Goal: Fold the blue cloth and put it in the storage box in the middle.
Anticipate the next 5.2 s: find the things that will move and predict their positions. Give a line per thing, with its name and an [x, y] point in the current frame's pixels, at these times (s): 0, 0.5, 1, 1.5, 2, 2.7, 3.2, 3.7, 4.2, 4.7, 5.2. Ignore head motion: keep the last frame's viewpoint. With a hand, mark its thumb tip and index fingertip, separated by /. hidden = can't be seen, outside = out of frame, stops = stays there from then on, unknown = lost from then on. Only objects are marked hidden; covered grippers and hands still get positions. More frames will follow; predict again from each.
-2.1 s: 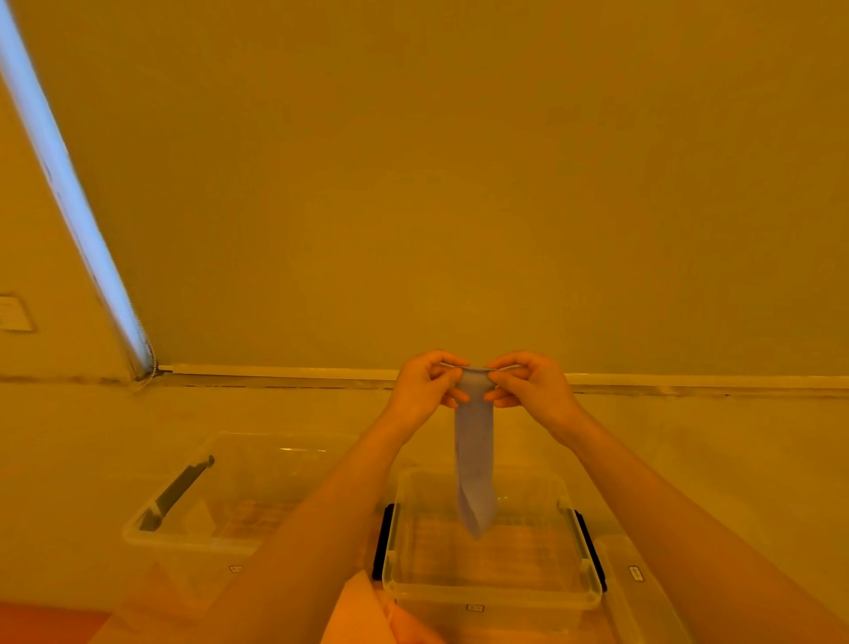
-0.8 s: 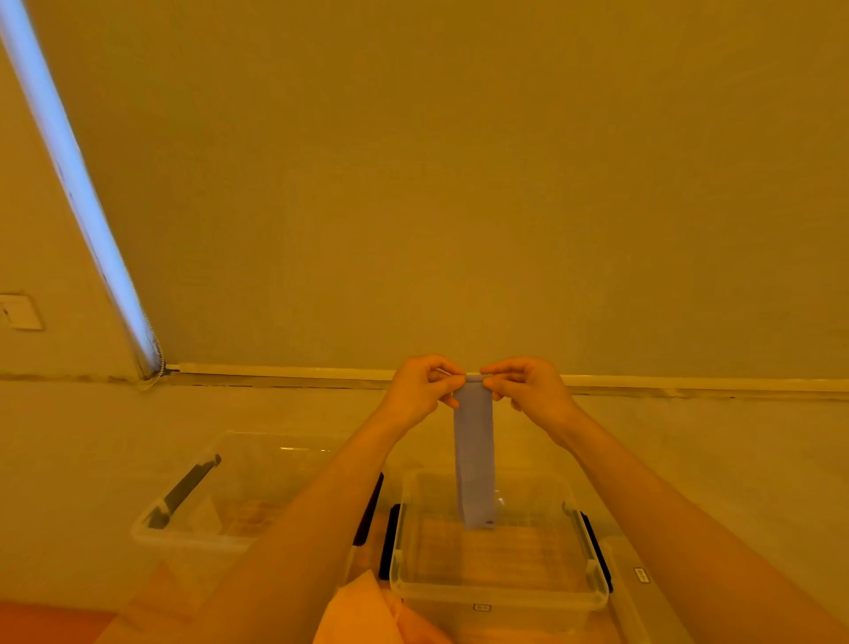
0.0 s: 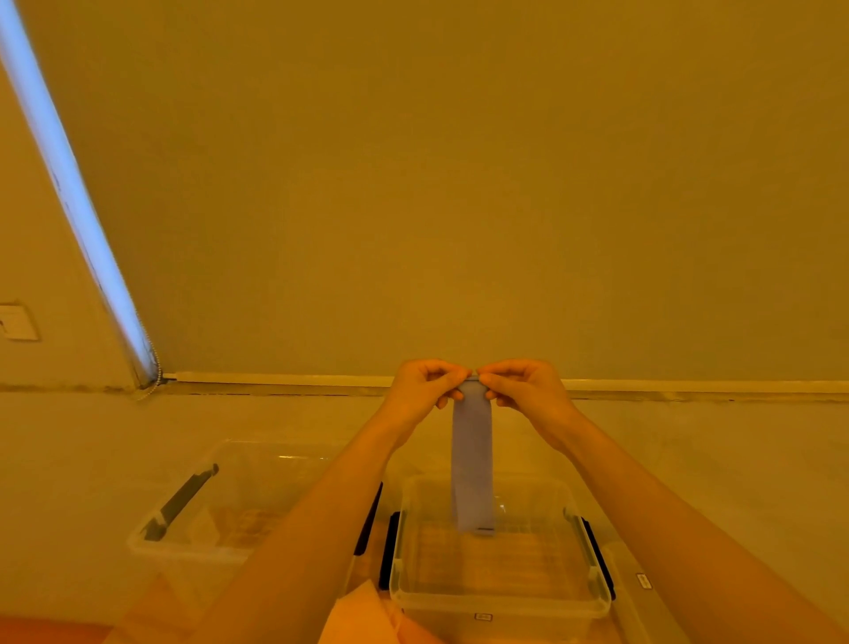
blue cloth strip: [472, 449] [474, 449] [470, 437] [468, 444] [471, 427] [464, 423] [466, 426] [467, 428] [457, 415] [465, 420] [465, 425]
left hand: [463, 372]/[470, 371] [466, 375]/[467, 373] [464, 368]/[470, 363] [461, 364]/[464, 357] [463, 364]/[465, 361] [464, 363]/[466, 354] [471, 374]/[468, 359] [462, 379]/[466, 366] [449, 350]/[448, 346] [453, 361]/[457, 353] [460, 372]/[454, 363]

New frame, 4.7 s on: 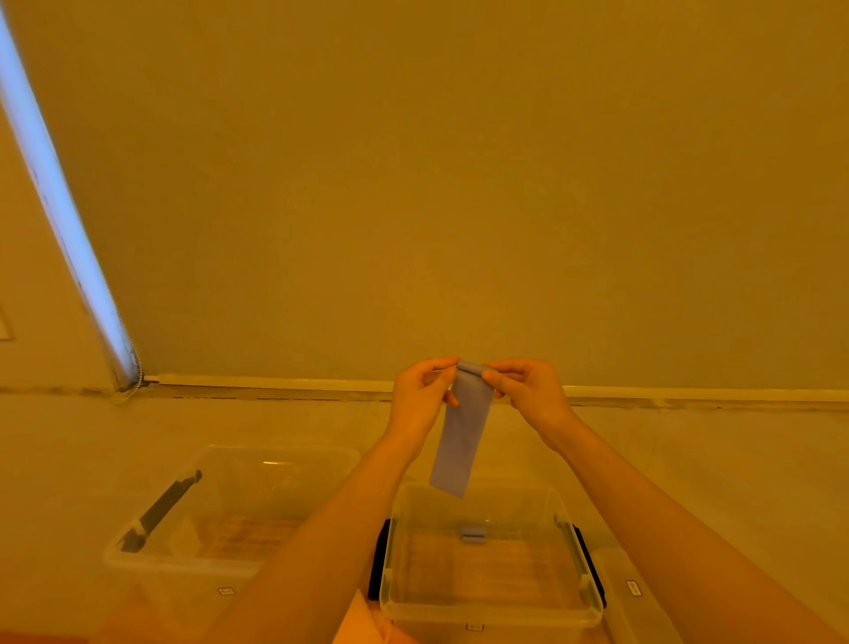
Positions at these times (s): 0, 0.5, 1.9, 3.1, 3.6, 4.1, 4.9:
left hand: [450, 368]/[454, 360] [457, 379]/[451, 370] [456, 367]/[464, 377] [467, 385]/[466, 374] [463, 373]/[464, 379] [462, 372]/[467, 366] [461, 380]/[462, 379]
right hand: [484, 373]/[483, 369] [481, 378]/[478, 374] [478, 379]/[478, 369] [483, 387]/[483, 376] [484, 380]/[484, 373] [482, 382]/[485, 377] [479, 387]/[480, 387]

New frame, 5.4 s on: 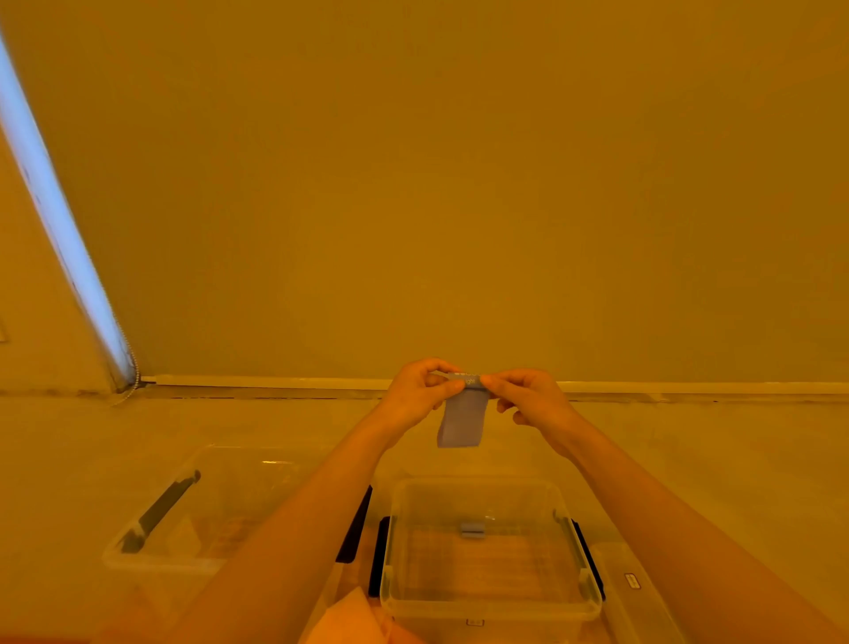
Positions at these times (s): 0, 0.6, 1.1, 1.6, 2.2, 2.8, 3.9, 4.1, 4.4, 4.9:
blue cloth strip: [464, 410] [472, 408] [470, 402] [469, 400] [462, 398] [462, 416] [498, 523] [503, 529] stops
left hand: [463, 379]/[460, 373] [466, 378]/[466, 372] [464, 381]/[464, 372] [463, 381]/[465, 376] [451, 386]/[454, 382] [451, 406]/[456, 404] [490, 519]/[484, 517] [499, 529]/[489, 519] stops
right hand: [479, 377]/[479, 384] [484, 377]/[484, 385] [481, 380]/[480, 384] [483, 379]/[480, 390] [469, 393]/[473, 394] [470, 413]/[473, 410] [507, 520]/[510, 517] [514, 531]/[517, 524] [514, 527]/[515, 526] [512, 533]/[517, 535]

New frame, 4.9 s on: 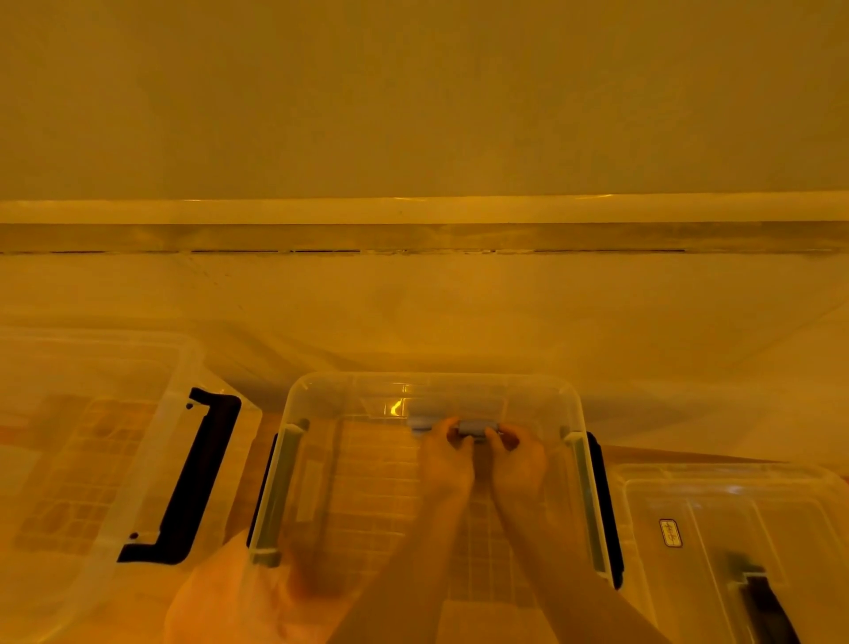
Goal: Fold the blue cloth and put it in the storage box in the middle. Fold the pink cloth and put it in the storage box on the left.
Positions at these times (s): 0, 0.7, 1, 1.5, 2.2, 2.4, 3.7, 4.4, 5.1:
blue cloth strip: [475, 429] [462, 445] stops
pale pink cloth: [215, 600] [215, 600] [215, 600] [215, 600] [215, 600] [215, 600] outside outside outside
left hand: [465, 435]/[452, 415] [450, 441]/[430, 422] [366, 483]/[356, 448] outside outside outside outside/[169, 626] outside outside
right hand: [490, 433]/[499, 429] [488, 433]/[490, 435] [422, 468]/[440, 454] outside outside outside outside outside outside

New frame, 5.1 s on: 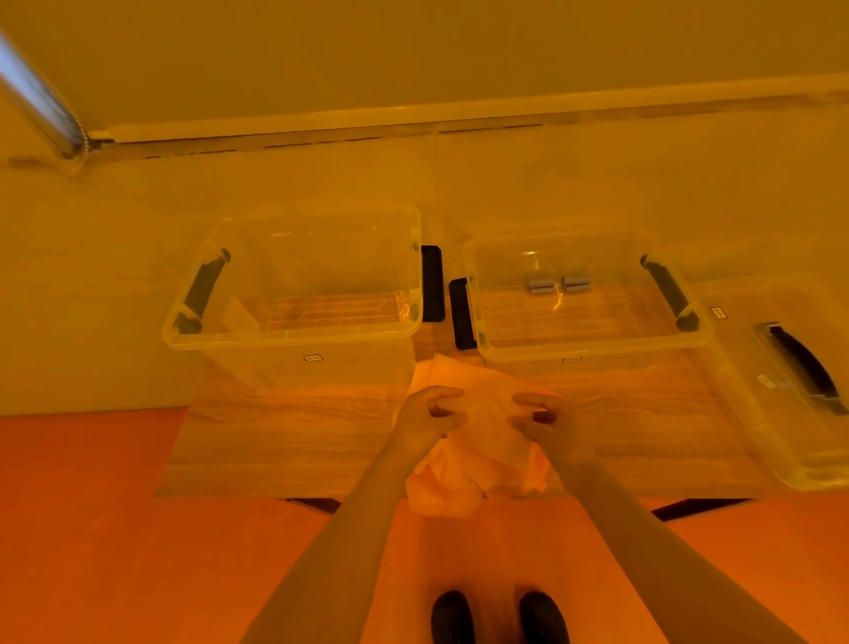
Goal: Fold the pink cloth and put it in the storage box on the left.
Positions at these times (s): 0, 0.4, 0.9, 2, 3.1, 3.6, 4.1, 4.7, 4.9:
pale pink cloth: [486, 414] [487, 393] [508, 261] [491, 334] [514, 387] [515, 385] [515, 382] [526, 379] [525, 380]
left hand: [461, 419]/[460, 393] [457, 352]/[454, 329] [405, 142]/[397, 100] [425, 294]/[427, 291] [465, 410]/[460, 408] [456, 354]/[454, 346] [467, 353]/[456, 337] [473, 346]/[458, 327] [470, 354]/[451, 336]
right hand: [511, 417]/[512, 396] [524, 346]/[520, 331] [533, 83]/[533, 54] [511, 278]/[503, 255] [550, 369]/[550, 369] [506, 324]/[496, 315] [513, 335]/[501, 318] [533, 339]/[514, 319] [530, 326]/[517, 318]

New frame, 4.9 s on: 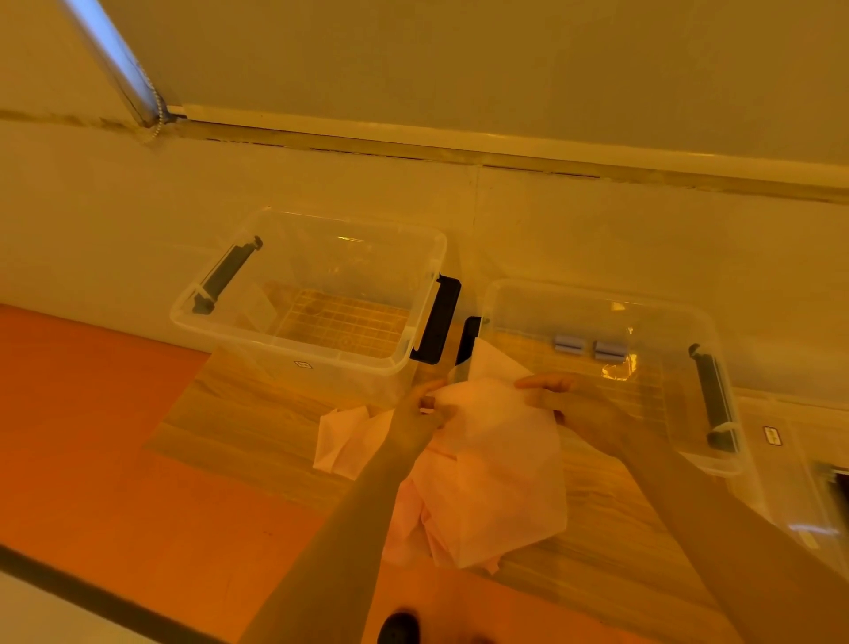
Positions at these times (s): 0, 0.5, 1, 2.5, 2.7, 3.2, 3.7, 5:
pale pink cloth: [501, 454] [504, 454] [511, 459] [517, 469] [517, 467] [530, 462] [533, 445] [511, 364]
left hand: [454, 407]/[443, 380] [464, 429]/[442, 393] [470, 421]/[466, 395] [475, 405]/[481, 394] [472, 410]/[477, 382] [482, 343]/[486, 329] [475, 295]/[480, 276] [461, 184]/[469, 179]
right hand: [524, 396]/[514, 383] [534, 406]/[528, 382] [543, 408]/[536, 405] [542, 390]/[536, 377] [543, 391]/[536, 372] [567, 340]/[566, 328] [602, 294]/[596, 281] [628, 196]/[616, 181]

